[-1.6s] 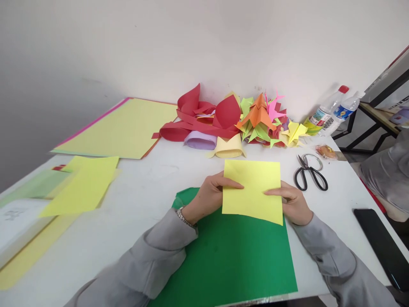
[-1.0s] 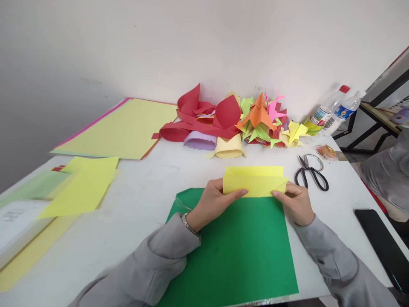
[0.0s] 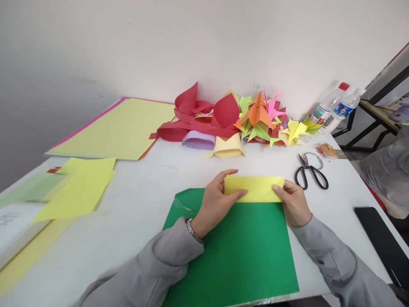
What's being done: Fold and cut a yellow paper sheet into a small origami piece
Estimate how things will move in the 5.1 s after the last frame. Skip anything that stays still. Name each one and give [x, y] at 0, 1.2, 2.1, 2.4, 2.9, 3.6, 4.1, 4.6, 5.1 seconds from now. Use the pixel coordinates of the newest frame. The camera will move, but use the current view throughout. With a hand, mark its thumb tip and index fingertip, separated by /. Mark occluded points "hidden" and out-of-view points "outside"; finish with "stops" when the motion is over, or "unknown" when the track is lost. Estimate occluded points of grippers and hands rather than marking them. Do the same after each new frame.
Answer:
left hand: [248, 190]/[239, 173] [246, 188]/[243, 191] [248, 189]/[244, 194] [246, 186]/[246, 195] [245, 184]/[245, 193] [242, 184]/[238, 196] [242, 185]/[232, 198] stops
right hand: [274, 187]/[271, 185] [279, 182]/[276, 184] [280, 181]/[278, 183] [281, 180]/[279, 182] [280, 181]/[278, 183] [281, 181]/[277, 182] [280, 181]/[276, 183] [277, 184]/[274, 185] [278, 184]/[276, 186]

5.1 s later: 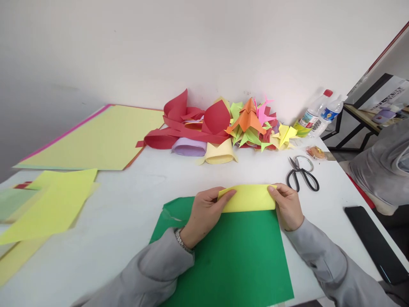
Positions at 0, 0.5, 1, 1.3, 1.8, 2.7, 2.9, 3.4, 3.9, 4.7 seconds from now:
small yellow paper sheet: [247, 198] [249, 200] [250, 200] [250, 199] [250, 199] [250, 199] [250, 199] [250, 200] [245, 214] [251, 205]
left hand: [235, 192]/[225, 207] [238, 193]/[240, 200] [239, 192]/[236, 205] [240, 194]/[234, 207] [240, 195]/[234, 207] [239, 193]/[232, 206] [239, 192]/[235, 205] [228, 190]/[226, 178] [249, 233]/[251, 212] [245, 219]/[236, 190]
right hand: [270, 188]/[268, 190] [270, 189]/[270, 192] [270, 188]/[271, 191] [269, 188]/[270, 190] [269, 187]/[271, 191] [270, 188]/[270, 191] [270, 188]/[270, 191] [270, 190]/[269, 193] [263, 199]/[262, 205] [269, 195]/[269, 197]

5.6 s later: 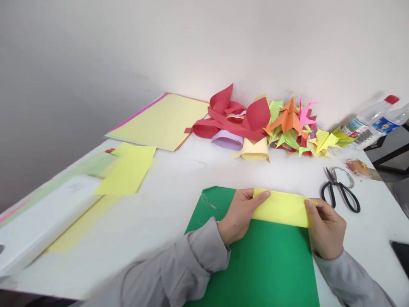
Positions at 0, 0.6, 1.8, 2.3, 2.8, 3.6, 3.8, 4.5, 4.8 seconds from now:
small yellow paper sheet: [281, 208] [280, 208] [279, 206] [279, 206] [278, 205] [270, 210] [272, 211] stops
left hand: [272, 192]/[275, 197] [269, 191]/[271, 198] [265, 192]/[266, 196] [265, 192]/[265, 198] [266, 194]/[266, 202] [258, 196]/[248, 197] [259, 201]/[257, 205] [272, 231]/[272, 210] [271, 230]/[275, 209]
right hand: [307, 204]/[305, 204] [304, 204]/[302, 205] [302, 200]/[300, 210] [303, 199]/[301, 212] [301, 198]/[296, 203] [293, 203]/[290, 211] [293, 203]/[291, 211] [294, 205]/[293, 212] [296, 206]/[294, 212]

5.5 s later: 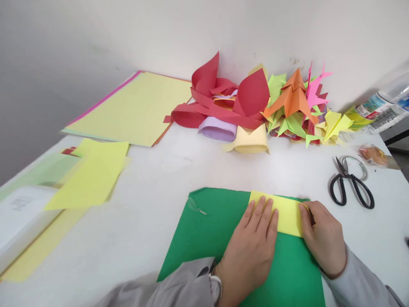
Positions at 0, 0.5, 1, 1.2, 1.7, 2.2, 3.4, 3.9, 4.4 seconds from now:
left hand: [272, 237]/[277, 212] [272, 238]/[278, 212] [274, 239]/[278, 212] [282, 250]/[280, 214] [282, 250]/[282, 214] [280, 249]/[282, 213] [279, 246]/[295, 221] [279, 245]/[294, 221] [280, 247]/[293, 224]
right hand: [304, 207]/[300, 213] [304, 208]/[300, 213] [305, 207]/[300, 212] [306, 206]/[301, 211] [306, 206]/[301, 211] [306, 204]/[301, 210] [308, 209]/[308, 218] stops

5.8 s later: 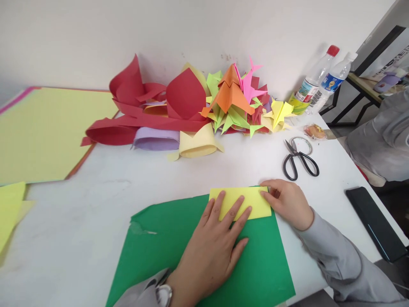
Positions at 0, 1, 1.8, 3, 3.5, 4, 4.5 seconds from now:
left hand: [245, 238]/[254, 211] [244, 237]/[253, 210] [243, 237]/[254, 211] [242, 237]/[255, 212] [240, 237]/[254, 213] [242, 236]/[255, 212] [254, 251]/[255, 209]
right hand: [265, 193]/[259, 187] [271, 192]/[262, 188] [270, 192]/[267, 186] [269, 196]/[273, 197] [268, 197]/[260, 193] [268, 198]/[258, 197] [263, 212]/[254, 212]

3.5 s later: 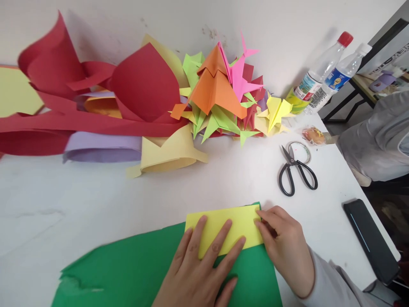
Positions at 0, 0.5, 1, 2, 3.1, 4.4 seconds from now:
left hand: [228, 272]/[245, 241] [229, 271]/[246, 240] [244, 293]/[246, 238] outside/[238, 231] [185, 278]/[205, 271] [218, 254]/[221, 242]
right hand: [262, 221]/[253, 215] [262, 223]/[250, 220] [256, 242]/[245, 242] [236, 278]/[234, 250] [265, 248]/[284, 257] [231, 239]/[228, 235]

